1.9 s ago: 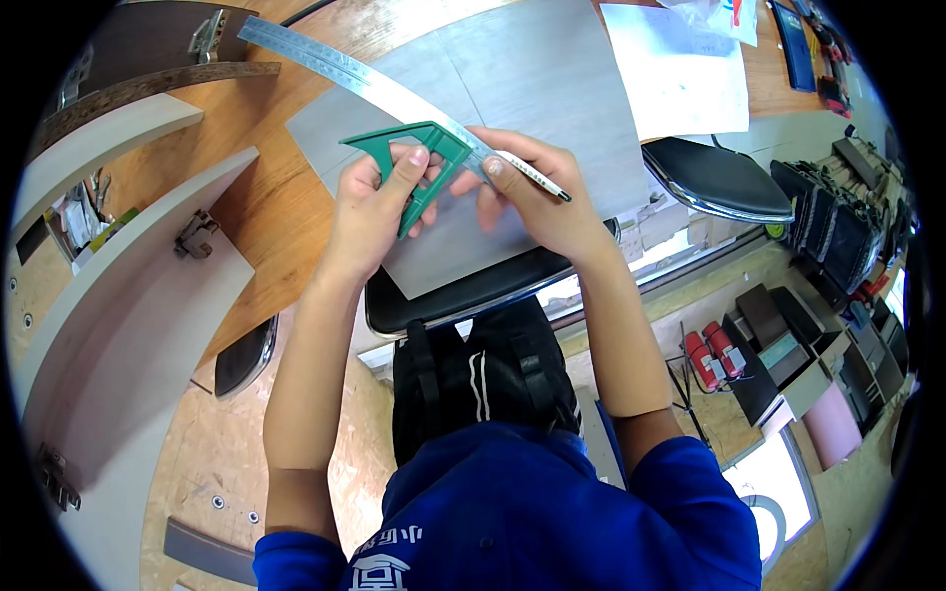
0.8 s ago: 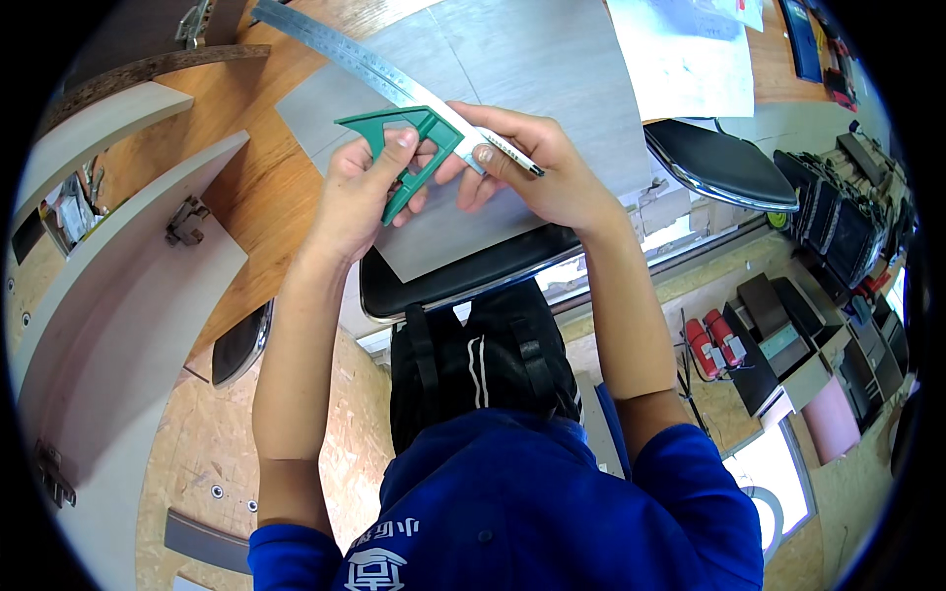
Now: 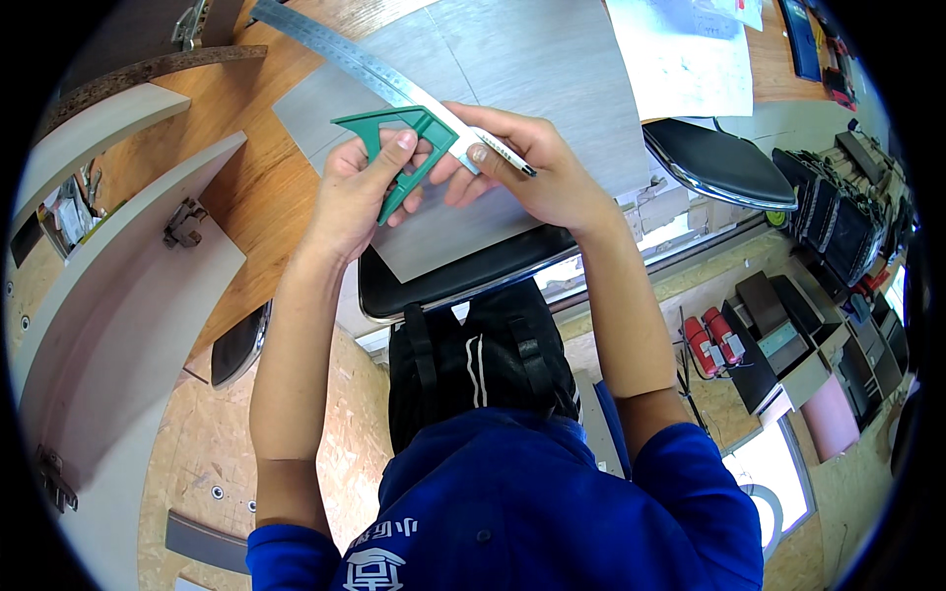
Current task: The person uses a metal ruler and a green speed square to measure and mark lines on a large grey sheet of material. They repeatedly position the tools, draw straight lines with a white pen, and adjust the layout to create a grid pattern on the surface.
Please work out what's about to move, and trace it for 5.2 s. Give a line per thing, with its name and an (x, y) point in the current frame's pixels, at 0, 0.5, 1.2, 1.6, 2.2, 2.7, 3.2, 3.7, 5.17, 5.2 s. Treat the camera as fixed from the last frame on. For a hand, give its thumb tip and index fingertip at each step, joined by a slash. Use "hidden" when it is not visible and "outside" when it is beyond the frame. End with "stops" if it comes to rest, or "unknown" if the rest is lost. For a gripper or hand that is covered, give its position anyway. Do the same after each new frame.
green combination square with metal ruler: (405, 114) (404, 114) (390, 111) (348, 46) (360, 5) (361, 4) (362, 3) (366, 3) outside outside
white pen: (503, 151) (497, 149) (494, 145) (504, 101) (459, 42) (447, 21) (449, 32) (465, 25) (500, 33) (500, 33)
left hand: (407, 128)/(422, 151) (410, 134)/(419, 156) (401, 133)/(411, 153) (358, 70)/(358, 85) (362, 29)/(336, 38) (364, 29)/(327, 38) (365, 27)/(332, 14) (378, 43)/(343, 36) (379, 43)/(356, 22) (380, 43)/(356, 21)
right hand: (463, 152)/(430, 105) (461, 150)/(430, 107) (447, 149)/(422, 114) (464, 97)/(463, 74) (420, 35)/(411, 36) (419, 24)/(406, 26) (421, 32)/(405, 21) (436, 23)/(419, 18) (485, 15)/(463, 6) (487, 14)/(463, 4)

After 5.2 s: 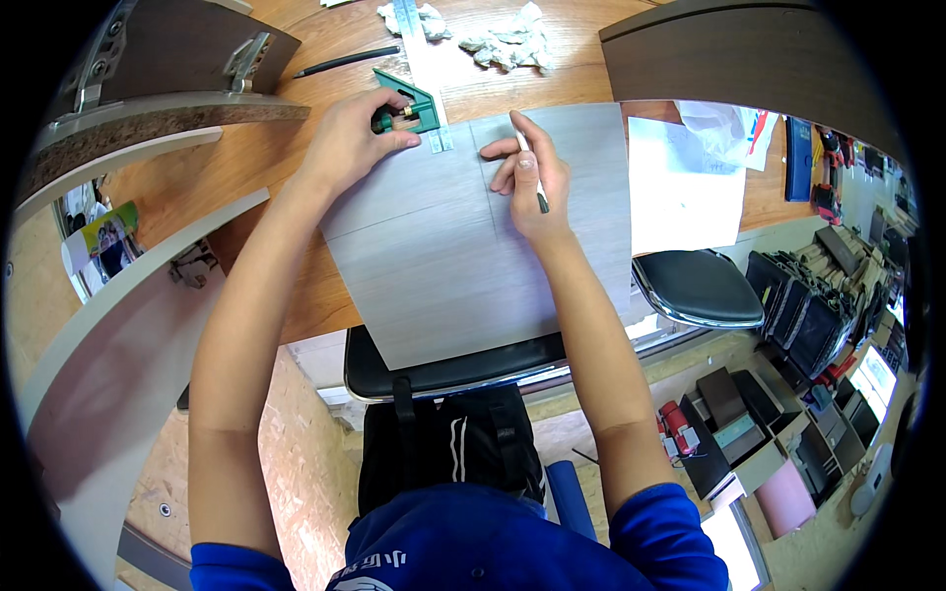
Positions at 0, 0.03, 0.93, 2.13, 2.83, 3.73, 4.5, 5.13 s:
green combination square with metal ruler: (421, 86) (421, 85) (421, 86) (422, 87) (423, 88) (503, 156) (187, 567) (171, 556)
white pen: (531, 164) (531, 164) (494, 137) (497, 137) (499, 146) (586, 156) hidden hidden
left hand: (417, 140)/(400, 108) (418, 140)/(400, 107) (415, 141)/(402, 110) (416, 140)/(403, 108) (417, 141)/(403, 110) (466, 239)/(466, 198) (193, 548)/(191, 557) (177, 540)/(178, 549)
right hand: (523, 146)/(503, 124) (526, 146)/(504, 122) (466, 136)/(463, 126) (464, 133)/(462, 132) (467, 141)/(467, 141) (570, 129)/(560, 121) (567, 240)/(561, 246) (512, 258)/(531, 226)

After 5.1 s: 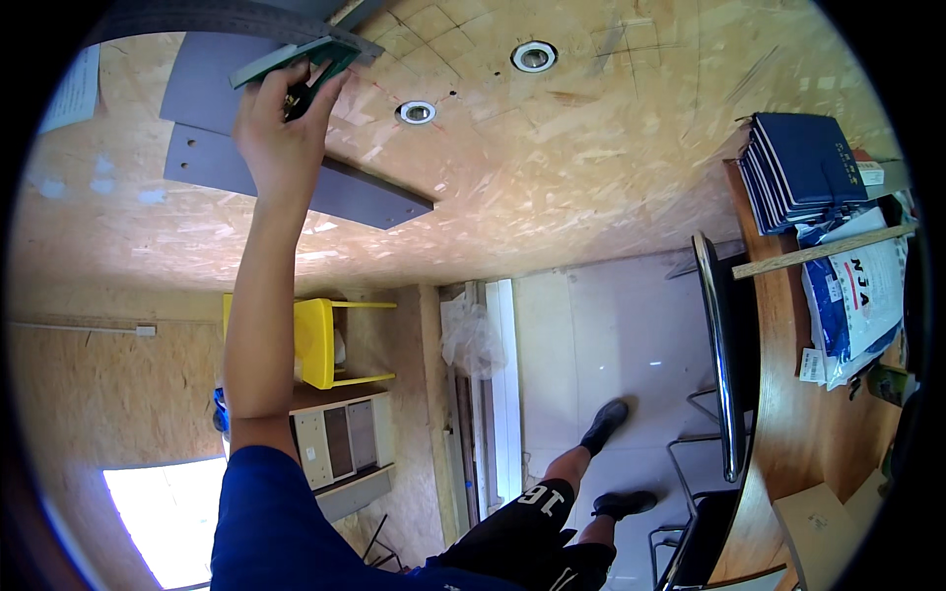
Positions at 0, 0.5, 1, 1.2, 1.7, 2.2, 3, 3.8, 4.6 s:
green combination square with metal ruler: (281, 41) (284, 36) (288, 34) (277, 49) (296, 49) (346, 110) outside (767, 581) (769, 578)
left hand: (340, 76)/(306, 70) (347, 66)/(311, 61) (351, 67)/(318, 58) (339, 78)/(305, 73) (346, 80)/(316, 71) (370, 130)/(354, 113) outside (745, 590)/(760, 583) (748, 585)/(763, 579)

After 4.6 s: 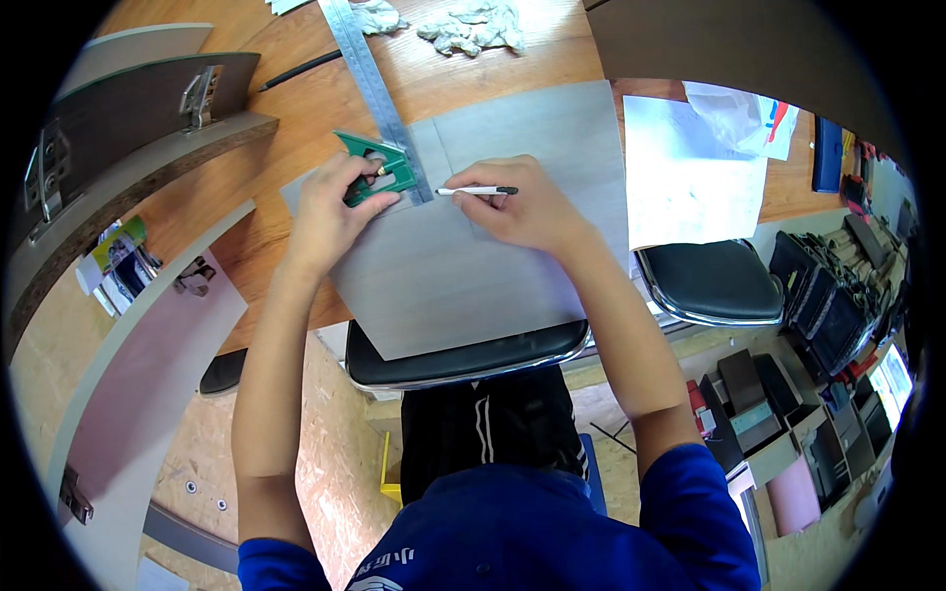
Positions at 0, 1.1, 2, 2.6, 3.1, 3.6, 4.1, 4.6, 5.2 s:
green combination square with metal ruler: (384, 137) (382, 138) (375, 114) (334, 249) (396, 334) (403, 273) (380, 125) (379, 90) (383, 90)
white pen: (477, 191) (470, 190) (487, 163) (497, 245) (511, 396) (493, 251) (523, 175) (469, 121) (465, 126)
left hand: (390, 200)/(374, 168) (392, 201)/(375, 170) (382, 178)/(362, 148) (359, 294)/(336, 272) (440, 379)/(411, 355) (454, 314)/(421, 293) (394, 186)/(374, 155) (382, 141)/(365, 111) (383, 140)/(364, 112)
right hand: (462, 199)/(452, 190) (454, 200)/(452, 196) (464, 168)/(458, 164) (445, 486)/(450, 471) (456, 401)/(434, 387) (453, 269)/(443, 233) (498, 162)/(481, 141) (438, 125)/(436, 120) (439, 138)/(432, 132)

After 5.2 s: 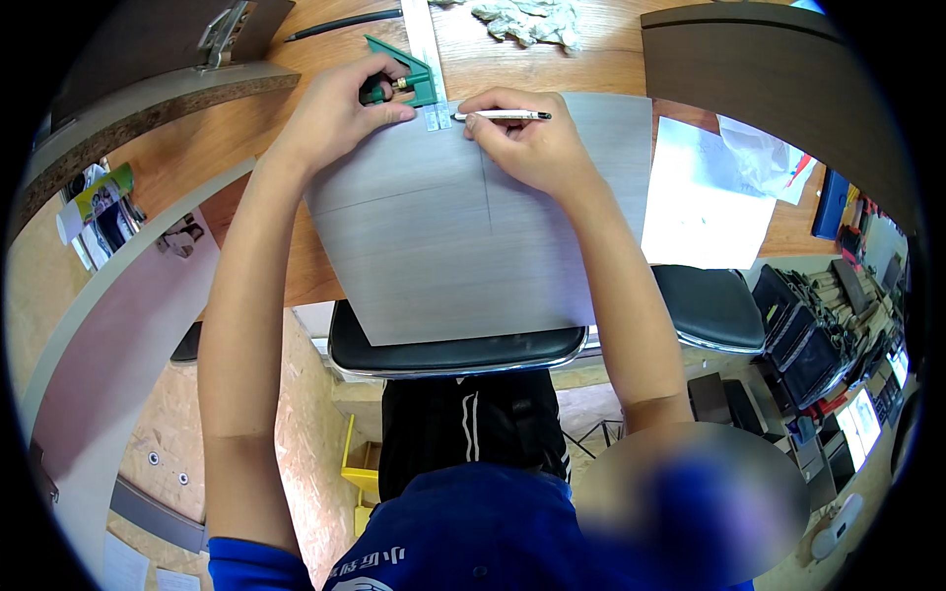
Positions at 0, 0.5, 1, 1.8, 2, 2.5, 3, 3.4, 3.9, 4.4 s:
green combination square with metal ruler: (420, 62) (414, 64) (418, 63) (419, 63) (422, 62) (424, 61) (432, 59) (455, 55) (518, 49) (553, 50)
white pen: (501, 115) (503, 113) (499, 116) (500, 117) (501, 145) (480, 163) (489, 160) (510, 161) (565, 161) (596, 160)
left hand: (410, 114)/(394, 82) (405, 117)/(389, 87) (411, 117)/(393, 85) (410, 116)/(394, 82) (413, 117)/(399, 81) (414, 117)/(404, 80) (421, 113)/(411, 72) (446, 108)/(432, 68) (502, 101)/(490, 62) (539, 99)/(527, 60)
right hand: (472, 122)/(465, 115) (475, 120)/(470, 118) (473, 123)/(473, 122) (473, 126)/(472, 123) (468, 142)/(473, 138) (451, 154)/(465, 151) (457, 152)/(473, 151) (478, 145)/(492, 150) (535, 141)/(550, 146) (569, 141)/(581, 145)

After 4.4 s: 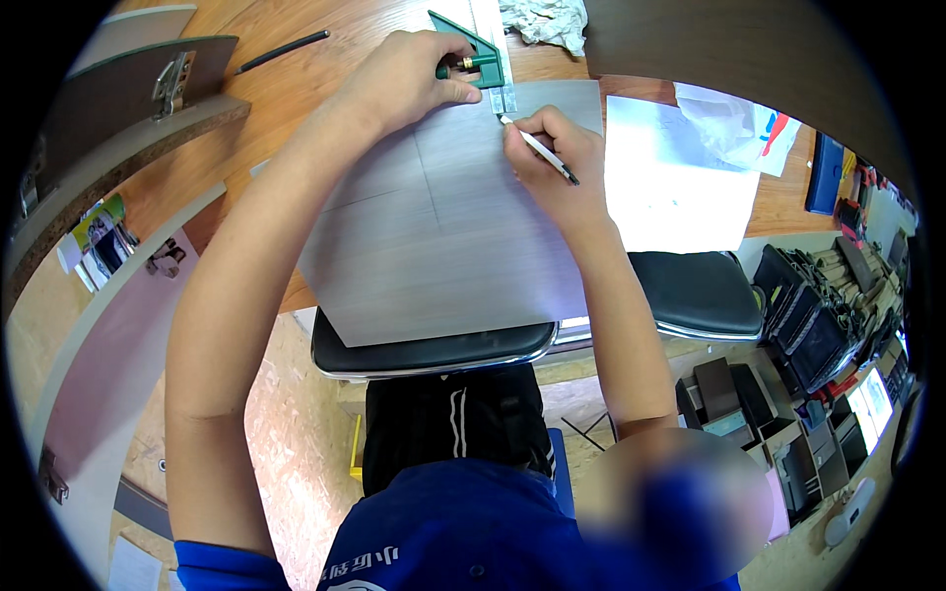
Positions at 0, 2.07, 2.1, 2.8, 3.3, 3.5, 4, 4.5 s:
green combination square with metal ruler: (486, 43) (306, 105) (306, 105) (304, 102) stops
white pen: (540, 149) (351, 193) (350, 193) (419, 188) (402, 195) (380, 201) (351, 202) (350, 202)
left hand: (476, 95)/(463, 57) (304, 156)/(300, 119) (304, 157)/(300, 120) (304, 154)/(292, 119) (316, 151)/(294, 122) (319, 149)/(292, 100) (321, 155)/(300, 83) (322, 155)/(318, 91)
right hand: (508, 133)/(523, 136) (327, 186)/(338, 188) (325, 187)/(337, 189) (392, 173)/(403, 175) (375, 176)/(386, 179) (356, 190)/(366, 188) (329, 194)/(340, 191) (330, 189)/(341, 189)

